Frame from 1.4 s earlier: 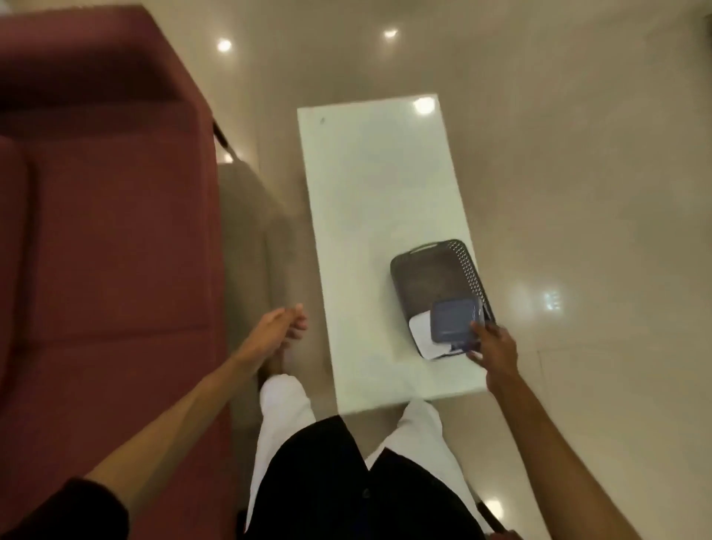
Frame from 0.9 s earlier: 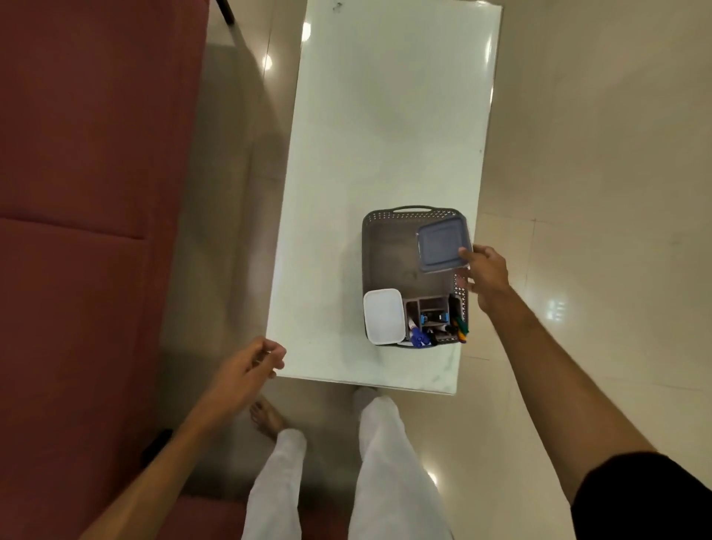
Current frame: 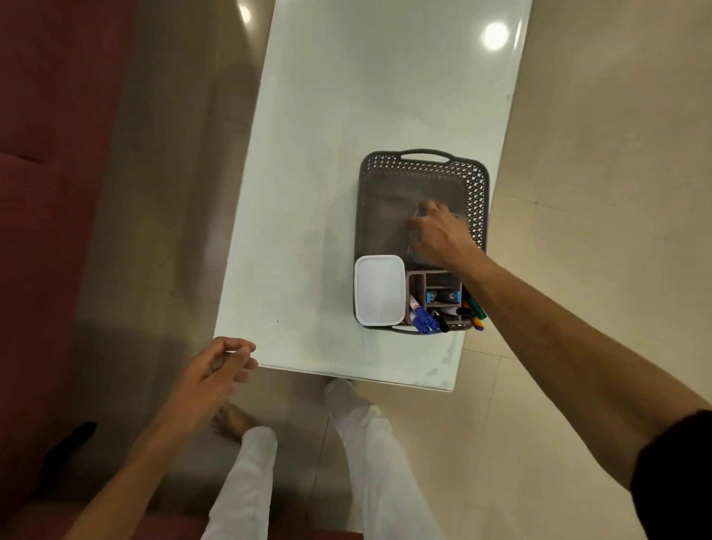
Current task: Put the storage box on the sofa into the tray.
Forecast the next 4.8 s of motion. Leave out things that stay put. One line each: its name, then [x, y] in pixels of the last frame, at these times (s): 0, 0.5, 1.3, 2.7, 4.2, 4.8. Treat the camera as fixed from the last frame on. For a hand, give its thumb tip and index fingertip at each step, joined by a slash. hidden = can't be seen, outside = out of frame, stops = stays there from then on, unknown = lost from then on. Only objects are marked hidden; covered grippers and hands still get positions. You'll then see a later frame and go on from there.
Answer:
blue-grey square lidded box: [436, 237] [450, 243] stops
small pink lidded storage box: hidden hidden hidden outside [395, 196] [427, 177]
left hand: [244, 350]/[253, 350] [182, 359]/[193, 358] outside outside [378, 187]/[366, 183] [403, 178]/[391, 179]
right hand: [417, 242]/[411, 229] [407, 284]/[401, 262] outside outside [532, 243]/[515, 237] [533, 206]/[519, 208]

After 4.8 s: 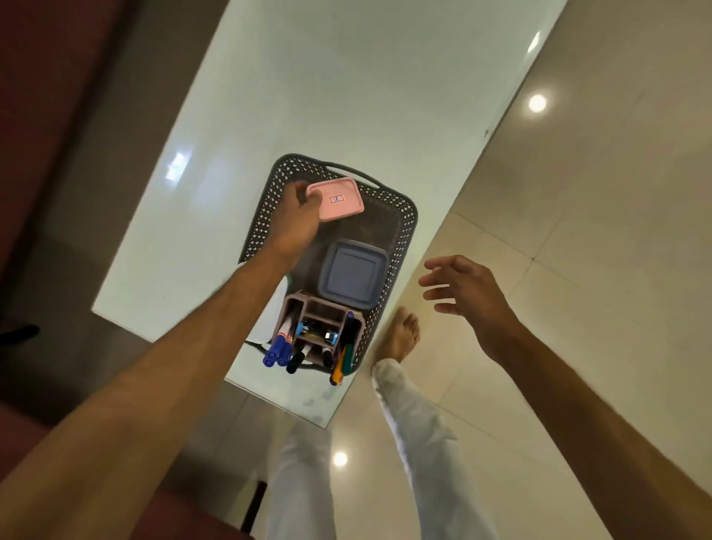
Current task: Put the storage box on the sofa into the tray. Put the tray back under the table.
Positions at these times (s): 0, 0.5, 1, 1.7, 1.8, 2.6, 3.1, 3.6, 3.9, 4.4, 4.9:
blue-grey square lidded box: [354, 274] [354, 274] [354, 274] [354, 274] [354, 274] [491, 463] [543, 504] [486, 442] [439, 377] [387, 317] [364, 279]
small pink lidded storage box: [335, 199] [359, 212] [390, 228] [390, 234] [390, 234] [537, 425] [589, 466] [519, 408] [463, 349] [409, 293] [391, 254]
grey perforated plastic tray: [328, 262] [328, 262] [328, 262] [328, 262] [324, 271] [462, 454] [514, 494] [461, 436] [419, 374] [371, 314] [354, 277]
left hand: [316, 193]/[312, 190] [342, 223]/[334, 219] [372, 225]/[370, 223] [267, 369]/[282, 356] [265, 372]/[283, 357] outside outside [429, 527]/[421, 511] [394, 446]/[389, 436] [349, 376]/[345, 368] [321, 339]/[323, 336]
right hand: [441, 270]/[427, 267] [409, 235]/[415, 220] [422, 241]/[423, 228] [357, 187]/[358, 187] [352, 193]/[355, 201] [533, 394]/[523, 403] [571, 448]/[564, 453] [503, 398]/[490, 397] [450, 337]/[443, 331] [400, 277]/[398, 277] [376, 235]/[370, 229]

